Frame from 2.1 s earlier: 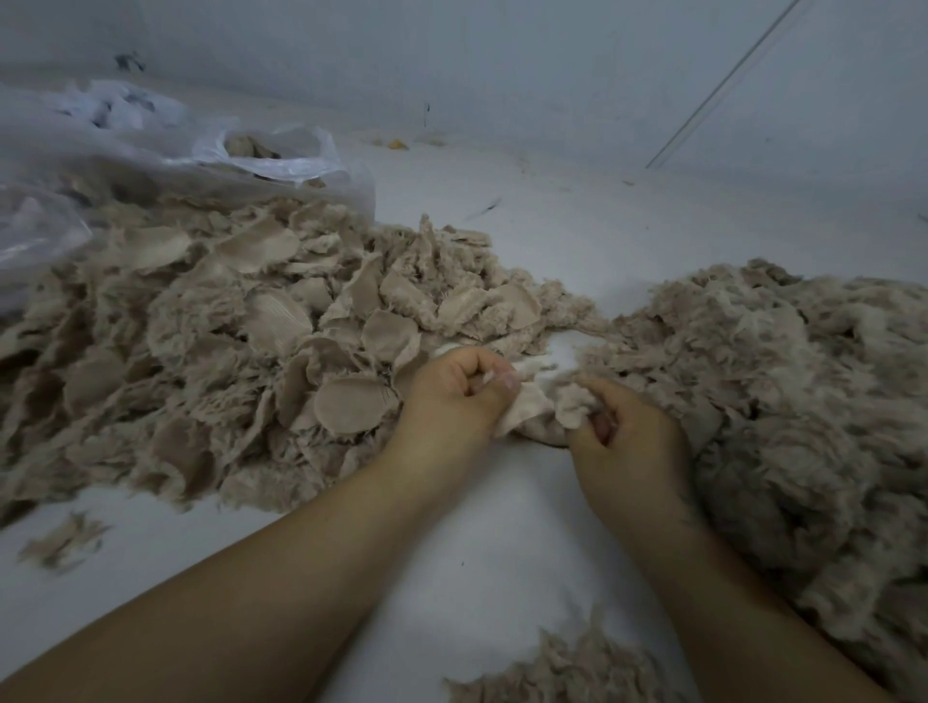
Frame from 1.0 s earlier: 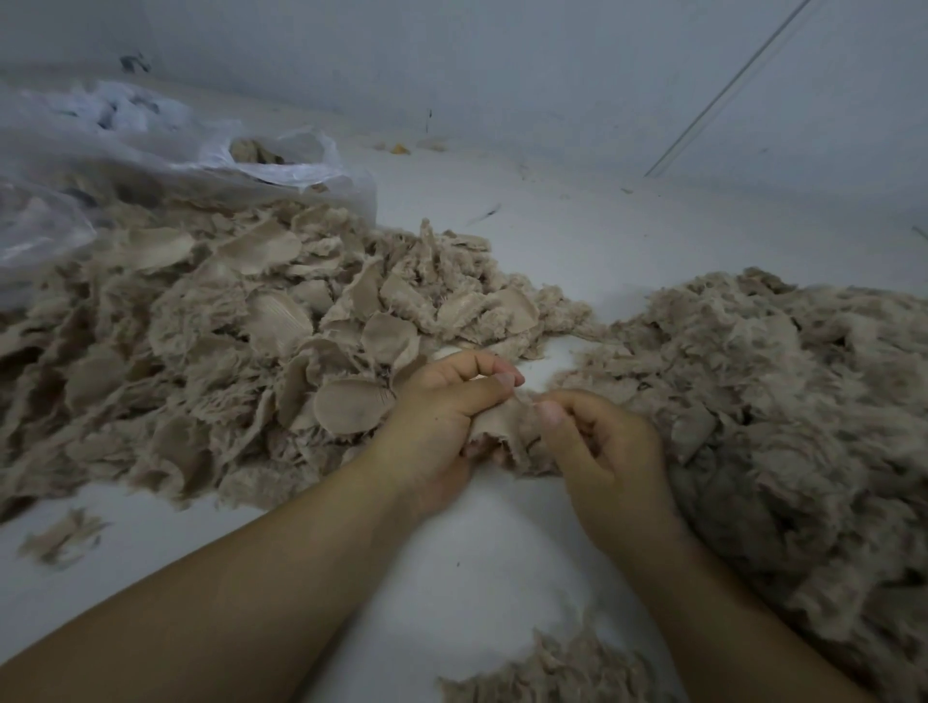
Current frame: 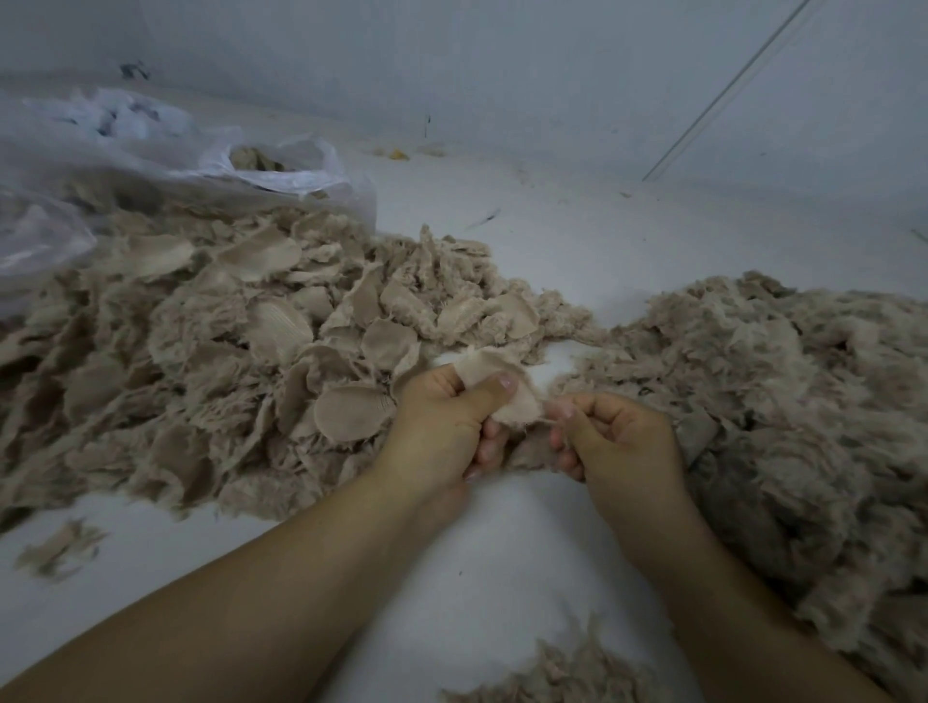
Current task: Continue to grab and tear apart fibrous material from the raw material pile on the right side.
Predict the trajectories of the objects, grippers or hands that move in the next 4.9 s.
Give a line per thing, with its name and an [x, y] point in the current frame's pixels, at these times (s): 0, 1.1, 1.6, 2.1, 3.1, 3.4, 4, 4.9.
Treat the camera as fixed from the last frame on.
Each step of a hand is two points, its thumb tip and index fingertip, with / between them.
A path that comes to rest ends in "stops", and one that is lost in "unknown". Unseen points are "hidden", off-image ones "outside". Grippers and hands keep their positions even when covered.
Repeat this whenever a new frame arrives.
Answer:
beige fibrous piece: [503, 387] [492, 373] [473, 321] stops
beige fibrous piece: hidden hidden [548, 437] [550, 414] [548, 428] [549, 431] [562, 420] [556, 425]
small beige fiber scrap: hidden [545, 471] [497, 552] stops
small beige fiber scrap: hidden hidden hidden hidden hidden [482, 412] [539, 613] [539, 613]
left hand: [508, 376]/[507, 395] [486, 357]/[478, 388] [537, 422]/[526, 410] [517, 370]/[510, 393] [556, 386]/[557, 406] [482, 362]/[491, 385] [543, 500]/[525, 499] [533, 486]/[507, 482]
right hand: [561, 403]/[550, 420] [539, 432]/[515, 448] [605, 379]/[571, 398] [577, 395]/[562, 390] [534, 428]/[551, 374] [549, 413]/[564, 379] [568, 399]/[582, 372] [563, 404]/[577, 375]

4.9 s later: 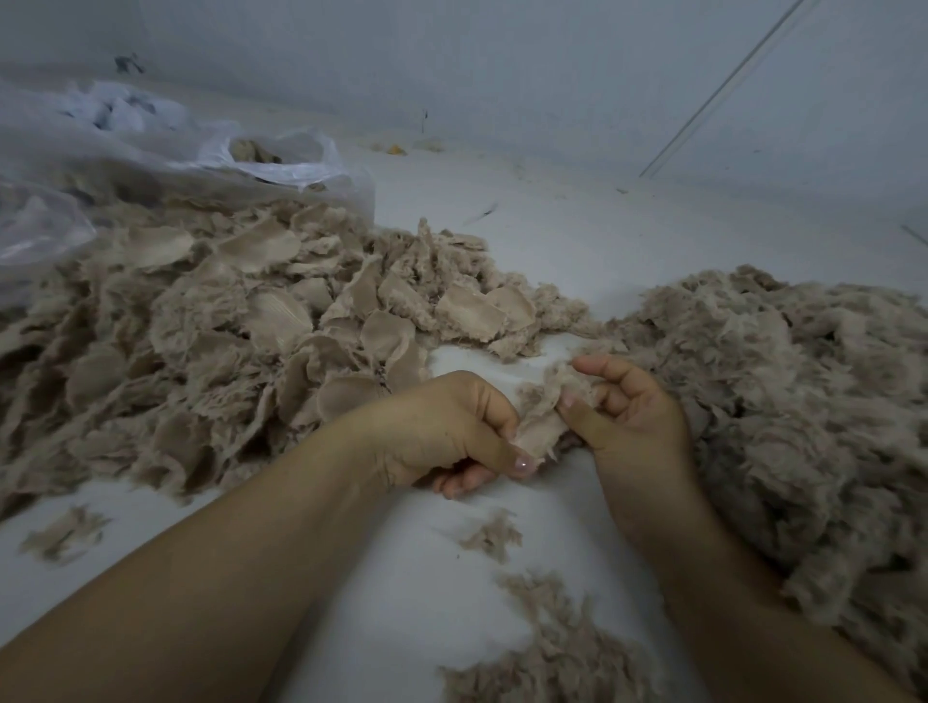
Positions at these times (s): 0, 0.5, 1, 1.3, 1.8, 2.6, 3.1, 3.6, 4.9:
beige fibrous piece: [551, 413] [557, 409] [564, 401] [564, 394] [569, 394] [489, 323] [411, 282] stops
beige fibrous piece: hidden hidden hidden hidden hidden [550, 421] [544, 429] [533, 381] [518, 430]
left hand: [529, 472]/[503, 469] [524, 489]/[508, 479] [551, 443]/[519, 455] [536, 396]/[512, 433] [553, 423]/[528, 450] [498, 359]/[498, 378] [535, 424]/[523, 428] [510, 364]/[504, 375] [508, 358]/[502, 410]
right hand: [558, 393]/[572, 365] [568, 387]/[582, 362] [542, 397]/[557, 375] [543, 404]/[557, 375] [550, 402]/[564, 378] [571, 379]/[566, 371] [584, 381]/[579, 365] [562, 387]/[545, 378] [534, 409]/[537, 399]

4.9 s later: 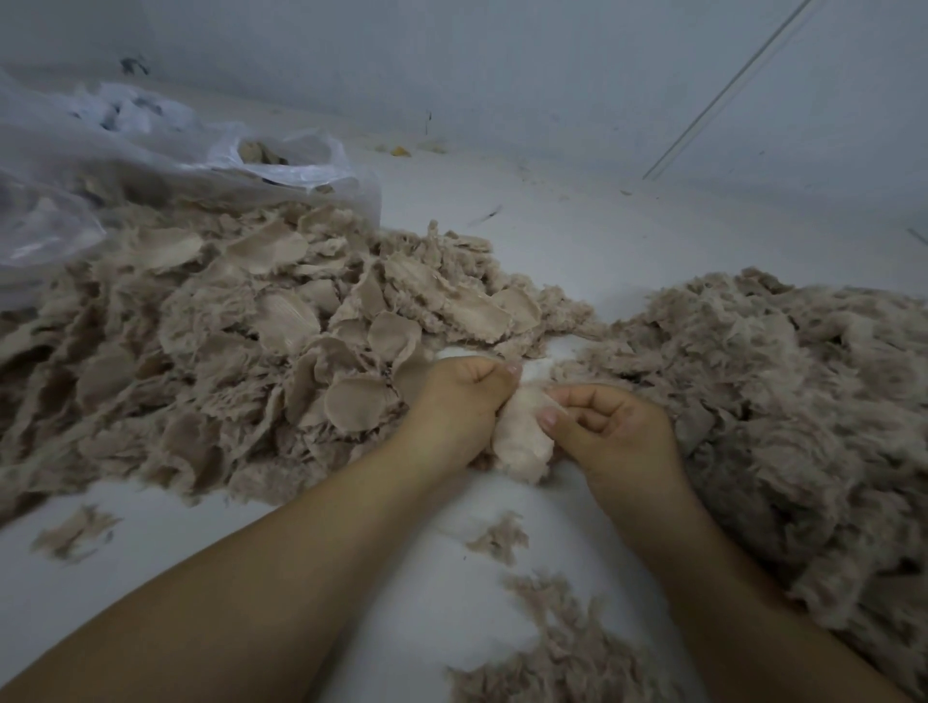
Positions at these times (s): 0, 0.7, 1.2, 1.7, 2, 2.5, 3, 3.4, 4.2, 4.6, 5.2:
beige fibrous piece: [523, 432] [561, 397] [459, 296] stops
beige fibrous piece: hidden hidden [545, 398] [559, 418] [540, 410] [534, 393] [532, 387] [534, 406] [539, 405] [539, 397] [520, 386]
left hand: [514, 360]/[507, 412] [537, 394]/[514, 427] [499, 358]/[486, 321] [536, 407]/[537, 414] [534, 400]/[532, 411] [515, 379]/[525, 387] [492, 353]/[498, 366] [501, 362]/[499, 366] [524, 354]/[507, 369] [513, 371]/[517, 389] [532, 378]/[525, 398]
right hand: [539, 411]/[542, 401] [549, 402]/[557, 377] [610, 371]/[572, 378] [621, 370]/[587, 373] [595, 375]/[572, 375] [582, 373]/[549, 387] [584, 375]/[554, 393] [547, 401]/[547, 378] [556, 393]/[545, 402] [568, 385]/[549, 401] [541, 400]/[538, 414]

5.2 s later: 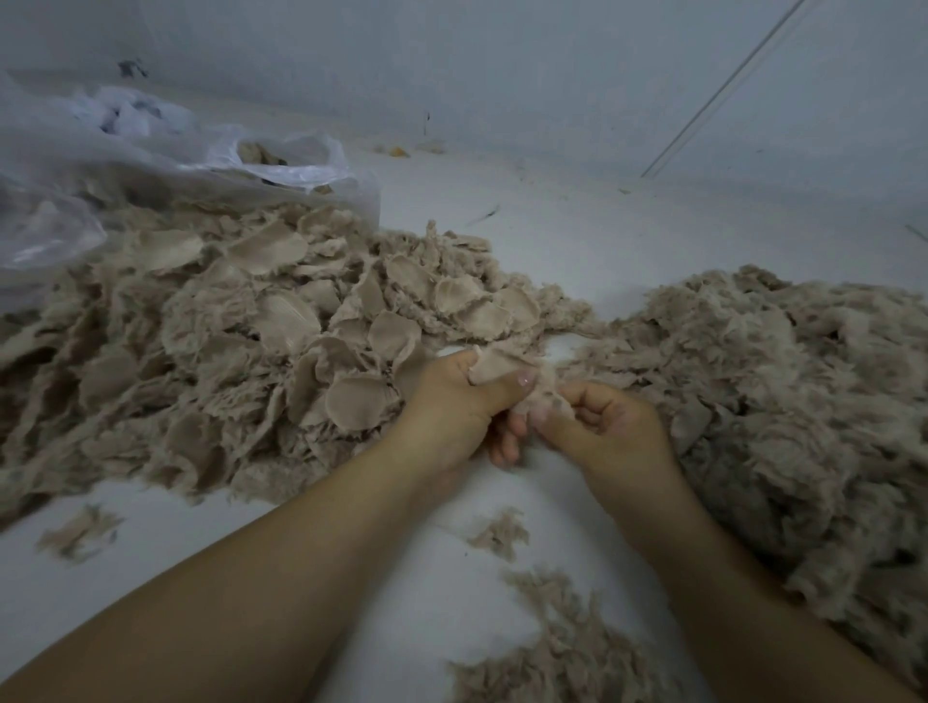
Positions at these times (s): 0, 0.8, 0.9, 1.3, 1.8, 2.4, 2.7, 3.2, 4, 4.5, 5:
beige fibrous piece: [519, 384] [530, 392] [514, 379] [474, 341] [474, 341] [474, 341] [474, 341] [474, 341] hidden hidden hidden
beige fibrous piece: hidden hidden hidden hidden hidden [590, 421] [584, 433] [534, 404] [452, 314] stops
beige fibrous piece: hidden hidden hidden hidden hidden hidden hidden hidden [595, 410] [562, 432] [542, 402]
left hand: [531, 376]/[524, 396] [531, 402]/[514, 418] [519, 388]/[501, 400] [512, 384]/[513, 351] [544, 388]/[550, 385] [577, 454]/[585, 455] [540, 435]/[540, 454] [521, 386]/[515, 407] [579, 409]/[584, 383] [525, 420]/[532, 440] [526, 365]/[533, 396]
right hand: [540, 397]/[538, 411] [578, 380]/[553, 403] [592, 377]/[569, 392] [626, 356]/[566, 412] [656, 358]/[605, 395] [634, 374]/[601, 359] [615, 371]/[586, 363] [549, 396]/[558, 389] [632, 370]/[608, 359] [616, 375]/[602, 356] [567, 385]/[557, 388]

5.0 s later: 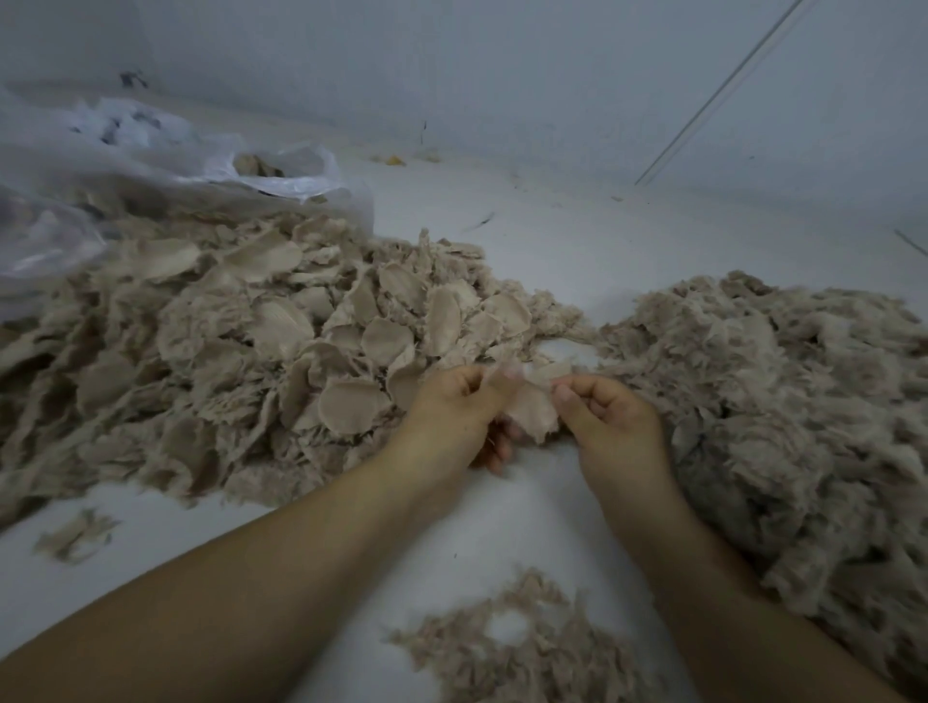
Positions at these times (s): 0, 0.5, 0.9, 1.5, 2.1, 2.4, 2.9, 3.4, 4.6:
beige fibrous piece: [531, 406] [526, 405] [536, 420] [404, 295] stops
beige fibrous piece: hidden hidden hidden [567, 424] [538, 402] [533, 399] [545, 399] [534, 399] [544, 418]
left hand: [514, 369]/[521, 400] [533, 392]/[521, 426] [539, 426]/[526, 443] [541, 405]/[541, 369] [511, 388]/[536, 399] [519, 386]/[528, 406] [514, 381]/[514, 408] [554, 493]/[531, 517] [548, 432]/[517, 468]
right hand: [556, 389]/[546, 392] [547, 383]/[542, 379] [558, 373]/[540, 408] [622, 369]/[584, 378] [619, 355]/[553, 367] [547, 382]/[531, 388] [534, 405]/[551, 380] [540, 404]/[552, 377] [555, 384]/[552, 391]

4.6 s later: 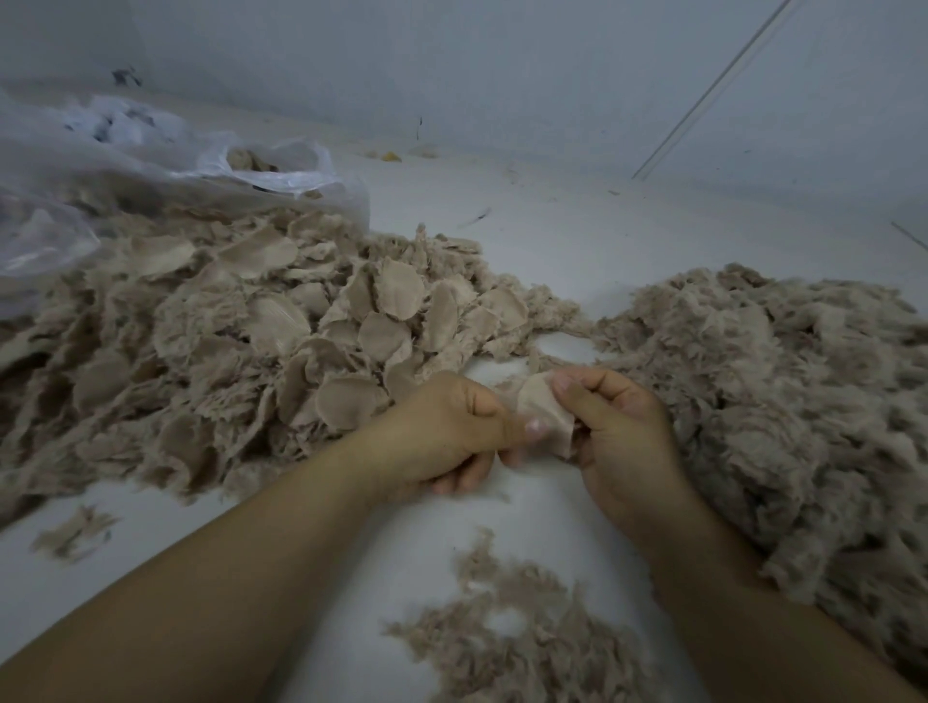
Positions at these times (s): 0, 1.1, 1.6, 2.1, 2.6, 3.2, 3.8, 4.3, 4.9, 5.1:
beige fibrous piece: [541, 410] [416, 257] stops
beige fibrous piece: hidden [545, 384] [511, 408] [509, 429] [503, 394] hidden hidden hidden hidden hidden
beige fibrous piece: hidden hidden hidden hidden [548, 371] [537, 403] [537, 408] [530, 384] [518, 401] [513, 410]
left hand: [545, 425]/[514, 461] [522, 393]/[524, 401] [486, 364]/[488, 391] [494, 345]/[487, 386] [488, 350]/[490, 381] [523, 413]/[537, 400] [533, 375]/[524, 394] [506, 351]/[512, 406] [531, 362]/[515, 379] [510, 379]/[507, 391]
right hand: [553, 377]/[549, 384] [567, 365]/[558, 361] [533, 393]/[533, 386] [523, 405]/[534, 404] [565, 382]/[555, 388] [582, 373]/[569, 362] [530, 382]/[530, 392] [528, 393]/[539, 382] [511, 410]/[519, 383] [508, 419]/[516, 383]

